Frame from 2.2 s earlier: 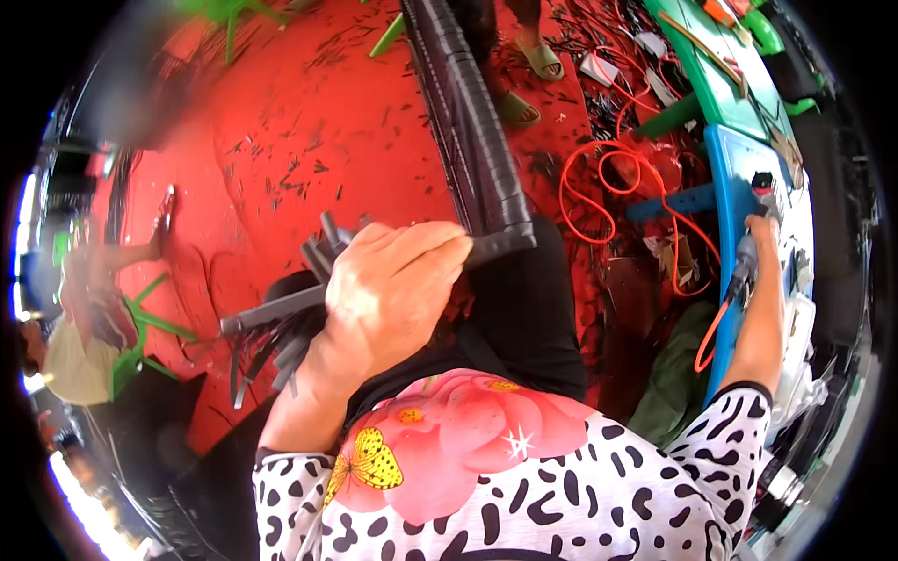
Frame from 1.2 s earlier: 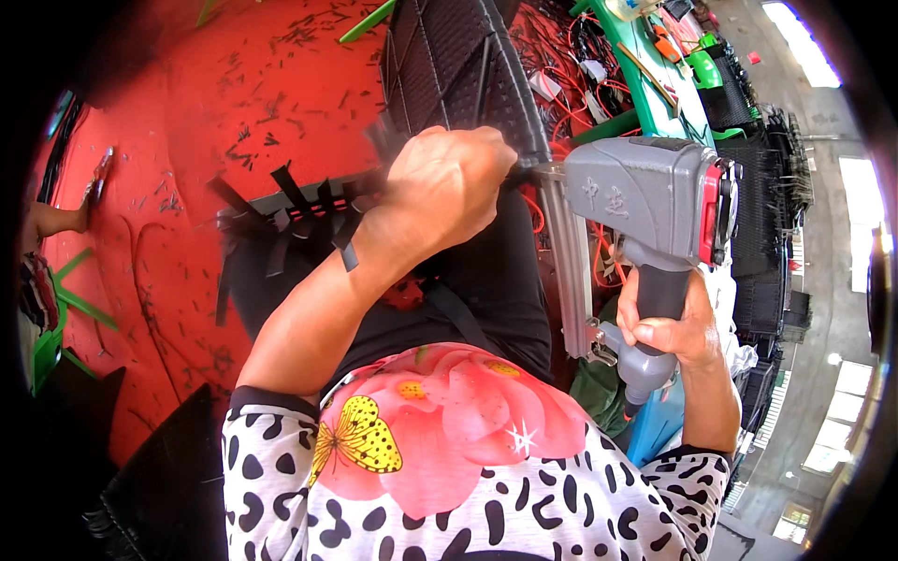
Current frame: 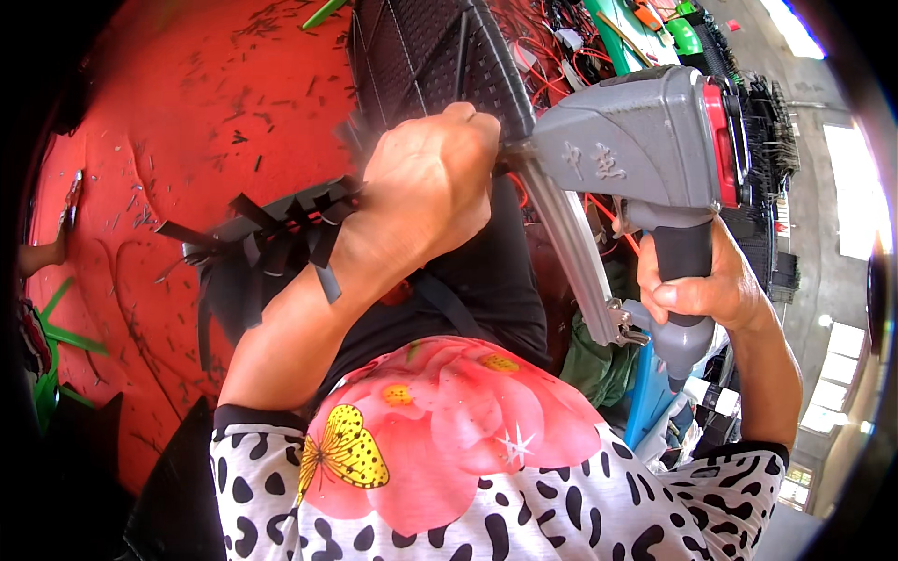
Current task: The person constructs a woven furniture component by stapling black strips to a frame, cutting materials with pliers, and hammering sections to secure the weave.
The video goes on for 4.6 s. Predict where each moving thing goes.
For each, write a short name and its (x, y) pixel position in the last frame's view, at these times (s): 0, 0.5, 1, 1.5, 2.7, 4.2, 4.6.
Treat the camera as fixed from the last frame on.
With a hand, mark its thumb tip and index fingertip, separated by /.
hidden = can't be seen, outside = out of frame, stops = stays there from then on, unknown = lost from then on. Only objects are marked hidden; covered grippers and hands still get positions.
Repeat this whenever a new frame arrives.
black woven wicker furniture frame: (428, 87) (427, 92) (436, 99) (432, 93) (491, 95) (479, 82) (475, 80)
gray pneumatic staple gun: (645, 175) (610, 135) (632, 169) (620, 168) (719, 210) (685, 175) (685, 175)
yellow-handled cutting pliers: hidden hidden hidden hidden hidden (683, 249) (613, 165)
left hand: (473, 162)/(486, 131) (486, 156)/(483, 150) (483, 164)/(483, 164) (475, 156)/(490, 130) (461, 155)/(472, 130) (456, 161)/(484, 137) (454, 158)/(480, 138)
right hand: (663, 292)/(660, 277) (685, 269)/(660, 216) (738, 215)/(705, 149) (738, 202)/(702, 133) (670, 195)/(678, 191) (667, 244)/(682, 234) (576, 182)/(591, 128)

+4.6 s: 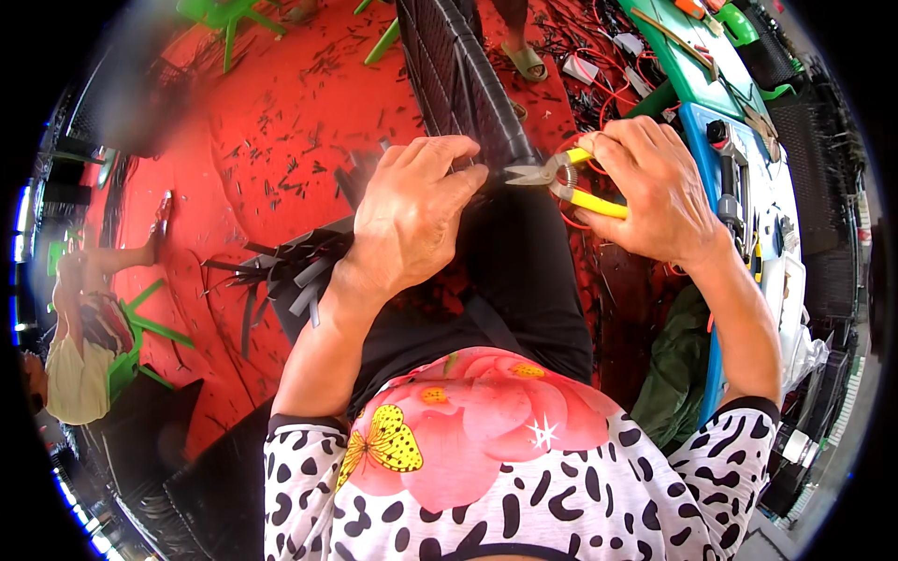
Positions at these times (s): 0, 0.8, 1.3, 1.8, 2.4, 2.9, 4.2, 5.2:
black woven wicker furniture frame: (463, 112) (467, 117) (474, 118) (494, 141) (480, 112) (391, 99) (416, 65) (433, 105)
yellow-handled cutting pliers: (564, 178) (568, 147) (757, 294) (753, 309) (738, 323) stops
left hand: (458, 188)/(476, 167) (454, 184)/(461, 128) (482, 170)/(469, 169) (472, 163)/(469, 164) (473, 151)/(469, 133) (523, 172)/(513, 159) (440, 123)/(429, 83) (484, 197)/(469, 184)
right hand: (595, 198)/(594, 137) (582, 159)/(580, 123) (749, 286)/(764, 290) (748, 296)/(759, 311) (556, 301)/(547, 286) (519, 289)/(519, 286) (485, 190)/(479, 120) (551, 120)/(533, 138)

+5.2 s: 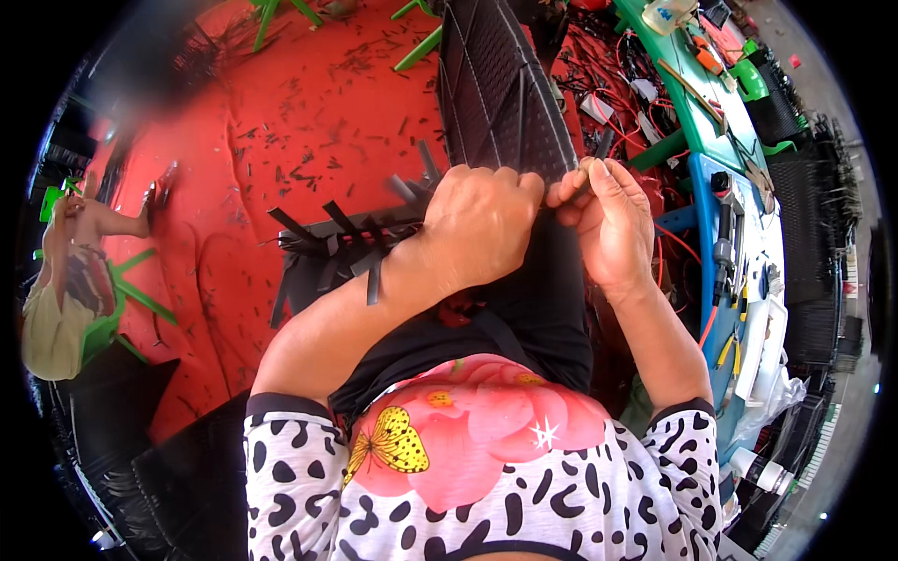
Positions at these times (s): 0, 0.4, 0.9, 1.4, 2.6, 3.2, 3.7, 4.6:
black woven wicker furniture frame: (498, 119) (496, 124) (492, 134) (497, 130) (507, 77) (503, 88) (514, 81) (522, 113)
left hand: (525, 210)/(514, 197) (536, 222)/(514, 195) (525, 211)/(518, 194) (529, 196)/(544, 177) (496, 201)/(526, 182) (493, 214)/(527, 185) (493, 214)/(523, 187) (521, 197)/(527, 181)
right hand: (599, 153)/(582, 165) (591, 181)/(601, 220) (520, 97)/(556, 110) (501, 116)/(521, 114) (513, 176)/(505, 173) (511, 181)/(513, 180) (506, 186)/(494, 192) (520, 203)/(525, 162)

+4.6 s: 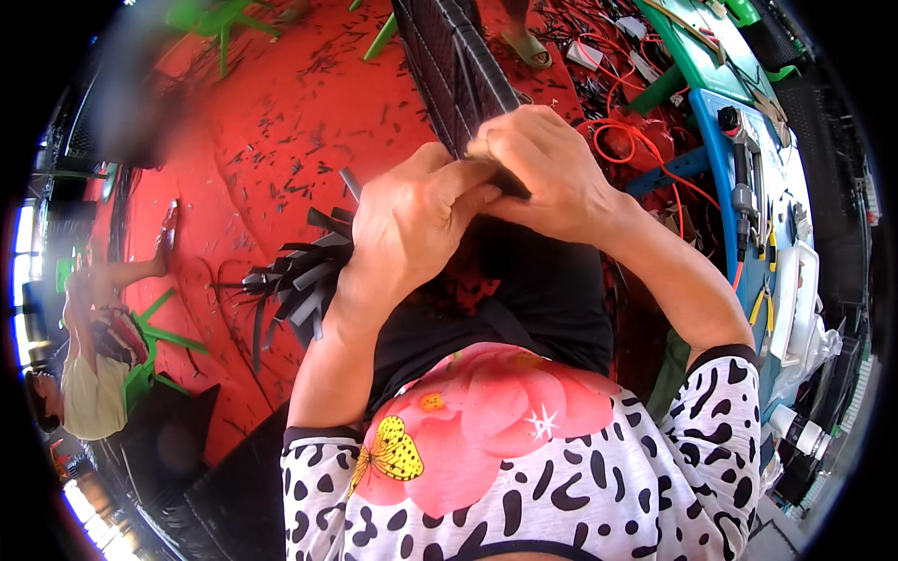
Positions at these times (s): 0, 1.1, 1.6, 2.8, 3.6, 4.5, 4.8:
black woven wicker furniture frame: (463, 91) (456, 97) (451, 104) (461, 97) (450, 102) (445, 108) (440, 96)
left hand: (484, 187)/(488, 167) (456, 199)/(475, 161) (462, 195)/(477, 163) (477, 194)/(470, 179) (488, 193)/(469, 182) (496, 194)/(468, 175) (494, 193)/(468, 170)
right hand: (486, 193)/(476, 149) (483, 182)/(483, 166) (496, 157)/(507, 151) (506, 186)/(506, 145) (516, 135)/(522, 131) (487, 162)/(484, 146) (484, 162)/(479, 143)

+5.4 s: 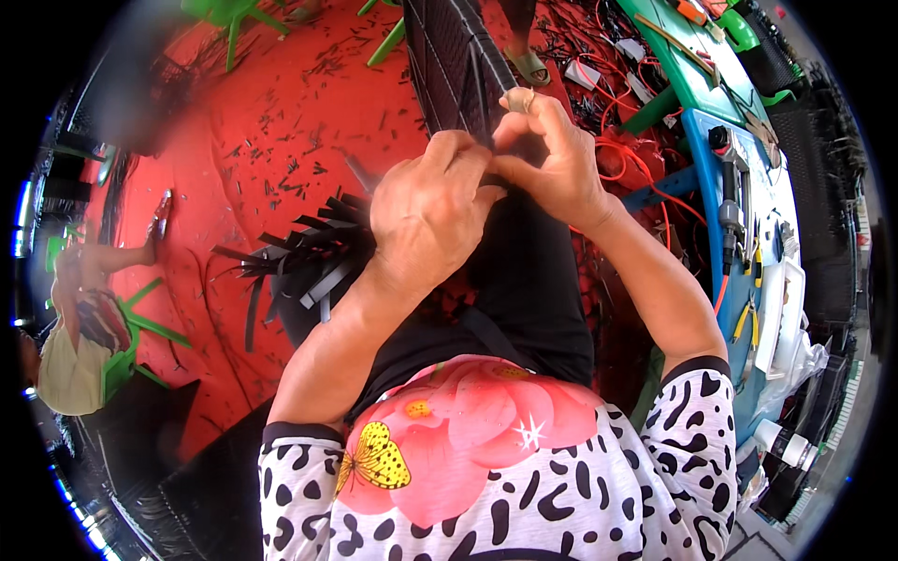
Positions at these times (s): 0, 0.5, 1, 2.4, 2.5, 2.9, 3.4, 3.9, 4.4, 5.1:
black woven wicker furniture frame: (460, 91) (472, 99) (493, 80) (443, 102) (439, 100) (431, 101) (431, 108) (432, 113) (429, 106) (463, 81)
gray pneumatic staple gun: (732, 182) (732, 182) (732, 182) (700, 196) (671, 216) (612, 214) (610, 183) (607, 179) (620, 181) (723, 196)
left hand: (488, 189)/(481, 153) (485, 189)/(482, 169) (476, 176)/(481, 162) (489, 188)/(488, 167) (491, 185)/(488, 165) (495, 185)/(487, 172) (496, 188)/(485, 180) (498, 191)/(491, 179) (498, 194)/(487, 181) (467, 185)/(461, 129)
right hand: (486, 160)/(501, 93) (509, 186)/(514, 139) (500, 183)/(502, 164) (704, 288)/(706, 268) (681, 321)/(683, 301) (638, 330)/(648, 316) (647, 311)/(661, 297) (654, 317)/(669, 294) (657, 316)/(661, 280) (714, 231)/(715, 197)

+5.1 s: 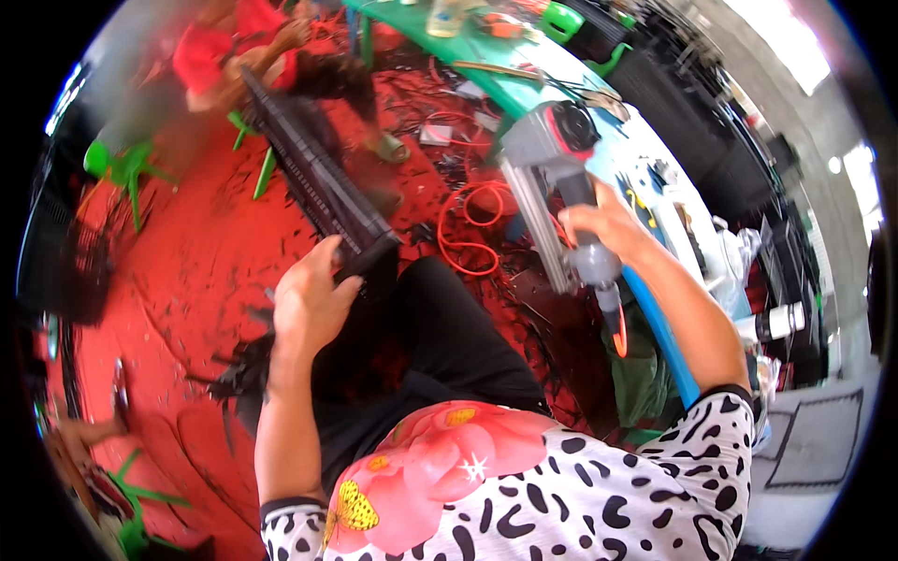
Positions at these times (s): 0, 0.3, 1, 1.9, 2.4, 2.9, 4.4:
black woven wicker furniture frame: (326, 196) (349, 221) (360, 232) (332, 211) (304, 218) (361, 233) (355, 237)
gray pneumatic staple gun: (561, 182) (598, 170) stops
yellow-handled cutting pliers: hidden hidden (654, 272) (533, 207) (389, 252) (601, 240) (651, 261)
left hand: (357, 276)/(337, 234) (349, 288)/(331, 245) (330, 291)/(313, 248) (346, 277)/(335, 219) (343, 285)/(336, 226) (331, 282)/(322, 233) (333, 289)/(321, 248)
right hand: (565, 214)/(560, 187) (597, 183)/(613, 160) (647, 211)/(659, 202) (533, 217)/(526, 181) (411, 248)/(397, 224) (582, 237)/(597, 226) (582, 280)/(586, 267)

